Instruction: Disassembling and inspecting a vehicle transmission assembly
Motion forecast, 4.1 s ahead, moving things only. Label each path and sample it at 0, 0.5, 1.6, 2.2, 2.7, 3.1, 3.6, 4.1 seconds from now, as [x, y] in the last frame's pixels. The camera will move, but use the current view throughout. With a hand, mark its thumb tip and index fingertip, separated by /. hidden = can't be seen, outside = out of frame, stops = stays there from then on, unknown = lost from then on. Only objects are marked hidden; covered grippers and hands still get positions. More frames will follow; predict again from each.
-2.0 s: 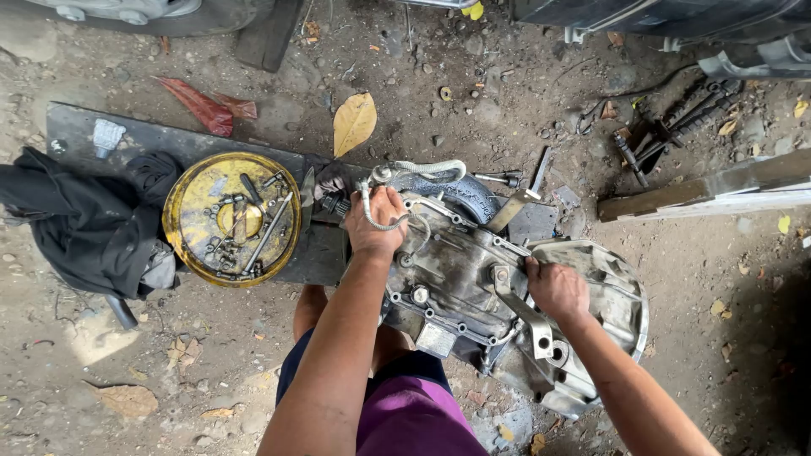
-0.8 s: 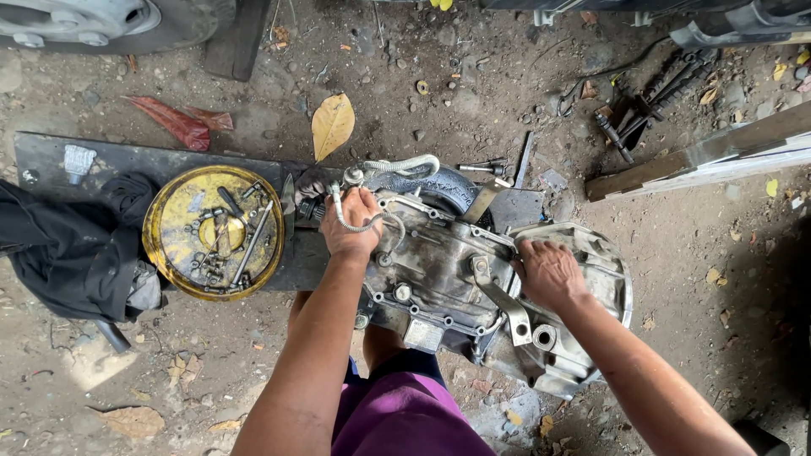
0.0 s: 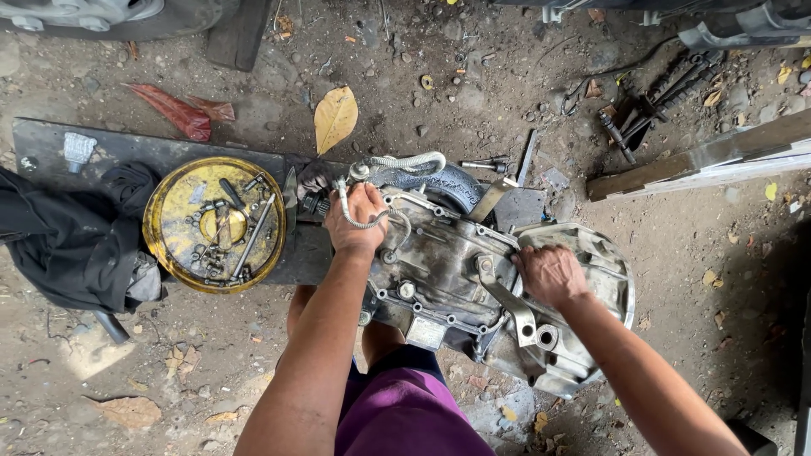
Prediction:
right hand: [521, 253]/[533, 273] [521, 261]/[532, 258] [522, 262]/[528, 257] [517, 267]/[527, 260] [504, 252]/[515, 276] [517, 261]/[524, 258] [507, 255]/[518, 252] [521, 254]/[532, 273]

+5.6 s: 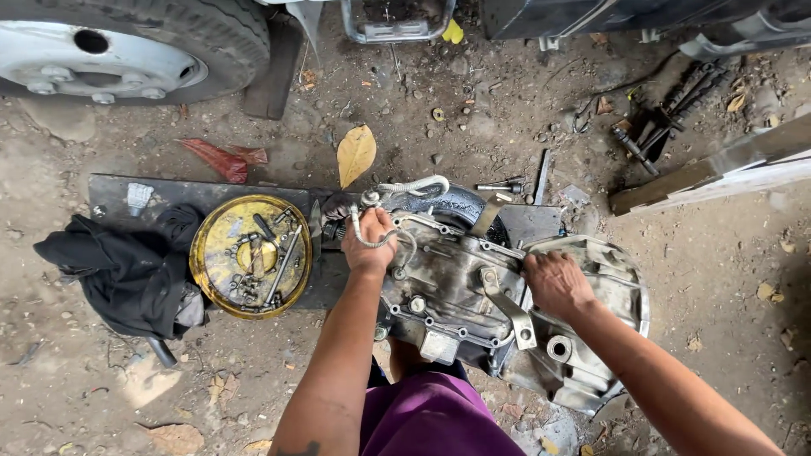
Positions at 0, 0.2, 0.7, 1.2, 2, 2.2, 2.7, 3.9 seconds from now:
left hand: [379, 212]/[382, 226] [377, 213]/[381, 227] [376, 213]/[378, 226] [372, 211]/[373, 227] [381, 210]/[376, 222] [381, 213]/[375, 219] [381, 214]/[373, 219] [384, 247]/[377, 231]
right hand: [527, 273]/[536, 273] [531, 270]/[535, 273] [528, 266]/[536, 265] [473, 383]/[481, 395] [374, 286]/[379, 283] [369, 286]/[373, 280] [371, 286]/[374, 284] [359, 270]/[385, 300]

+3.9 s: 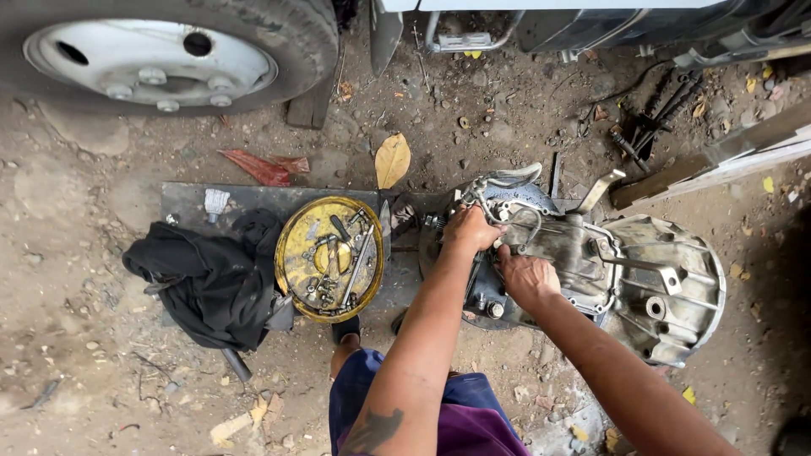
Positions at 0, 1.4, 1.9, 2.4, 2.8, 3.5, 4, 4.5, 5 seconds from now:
steel bolt with washer: hidden hidden hidden [620, 376] [691, 370] outside outside [664, 325] [643, 293]
left hand: [502, 230]/[483, 219] [411, 307]/[409, 312] [392, 301]/[388, 307] [624, 387]/[617, 389] [693, 379]/[690, 374] outside outside [670, 328]/[668, 328] [640, 289]/[639, 286]
right hand: [497, 249]/[512, 280] [426, 318]/[430, 320] [505, 385]/[503, 386] [631, 424]/[626, 420] [665, 425]/[658, 419] [691, 421]/[683, 421] [710, 366]/[704, 365] [644, 329]/[639, 329] [596, 278]/[593, 275]

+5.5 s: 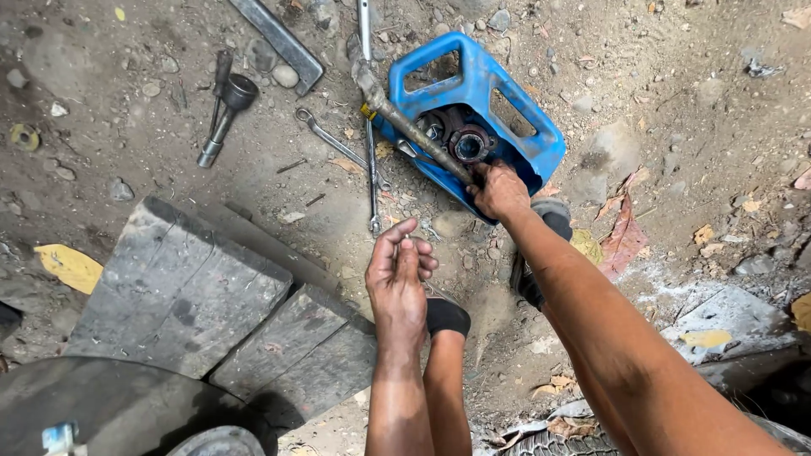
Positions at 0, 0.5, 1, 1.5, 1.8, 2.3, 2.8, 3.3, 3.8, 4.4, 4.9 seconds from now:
metal shaft with lever arm: [403, 125] [403, 125] [431, 129] [445, 125] [454, 118] [439, 142] [436, 232] [446, 254] [427, 184] [460, 155] [470, 152]
steel bolt with washer: [451, 238] [435, 186] hidden hidden hidden hidden hidden hidden hidden hidden [503, 220]
short steel bolt: hidden hidden hidden hidden hidden hidden hidden hidden [545, 196] [555, 219] [555, 226]
left hand: [406, 241]/[414, 222] [458, 174]/[445, 180] [447, 158]/[444, 166] [442, 133]/[425, 141] [458, 133]/[433, 148] [434, 155]/[431, 162] [452, 222]/[451, 229] [475, 249]/[482, 244] [449, 184]/[444, 198] [455, 147]/[439, 162] [503, 217]/[505, 208]
right hand: [472, 188]/[475, 173] [477, 193]/[482, 184] [496, 195]/[488, 186] [505, 195]/[484, 185] [485, 201]/[486, 181] [487, 183]/[476, 180] [460, 182]/[457, 179] [469, 189]/[469, 186] [547, 202]/[539, 187] [559, 226]/[555, 219] [558, 231]/[559, 224]

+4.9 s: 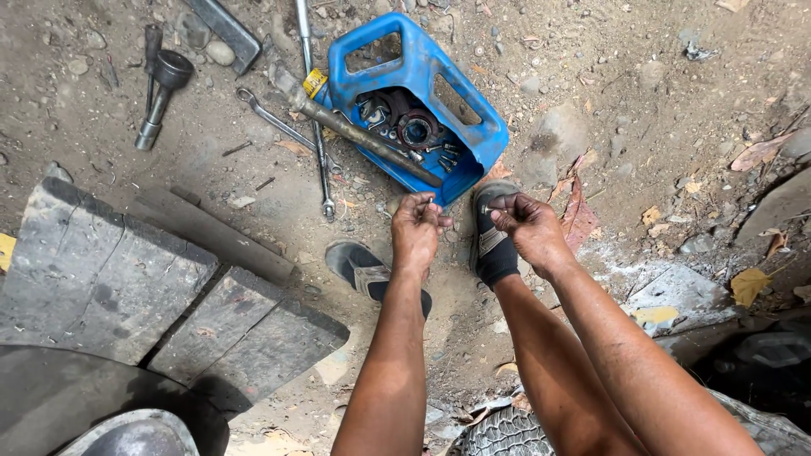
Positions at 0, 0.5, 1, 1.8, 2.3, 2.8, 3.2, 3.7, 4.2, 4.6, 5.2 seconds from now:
steel bolt with washer: [431, 210] [448, 222] [416, 230] [399, 212] [374, 221] [398, 238] [392, 248] [313, 291] [322, 271] [353, 275] [352, 270]
short steel bolt: [489, 210] [461, 224] hidden hidden hidden hidden hidden hidden hidden hidden hidden
left hand: [430, 207]/[432, 196] [449, 219]/[453, 214] [411, 217]/[411, 212] [395, 216]/[399, 203] [382, 209]/[388, 196] [407, 228]/[412, 220] [401, 240]/[409, 230] [313, 297]/[313, 281] [322, 281]/[322, 258] [337, 272]/[356, 255] [338, 269]/[350, 259]
right hand: [492, 216]/[493, 208] [459, 224]/[459, 223] [433, 170]/[435, 151] [434, 167]/[443, 170] [431, 174]/[439, 179] [438, 173]/[443, 177] [444, 176]/[456, 176] [454, 189]/[438, 184] [448, 207]/[431, 195] [449, 193]/[446, 186] [482, 177]/[460, 167]

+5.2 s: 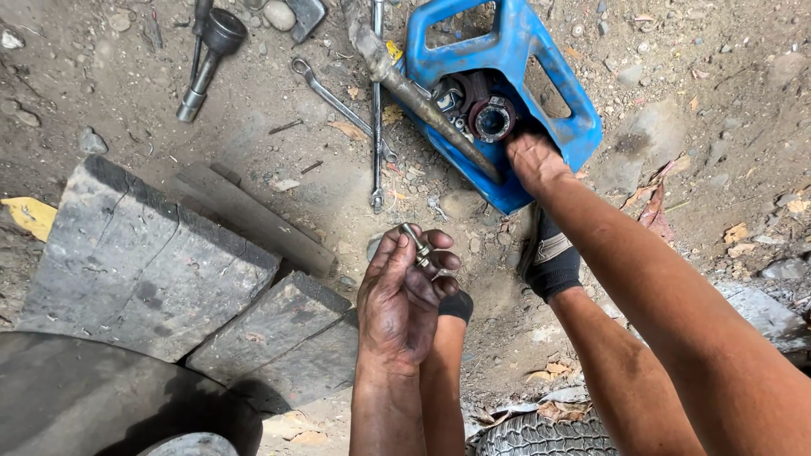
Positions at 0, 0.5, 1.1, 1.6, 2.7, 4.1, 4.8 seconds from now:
steel bolt with washer: [417, 244] [305, 266] [300, 280] [289, 274] [290, 281] hidden hidden
left hand: [401, 240]/[416, 231] [318, 273]/[307, 266] [278, 277]/[299, 252] [271, 271]/[293, 244] [267, 279]/[288, 257] unknown
right hand: [545, 157]/[521, 142] [539, 164]/[539, 124] [545, 144]/[547, 126] [537, 153]/[535, 146] [500, 149]/[501, 158] outside unknown

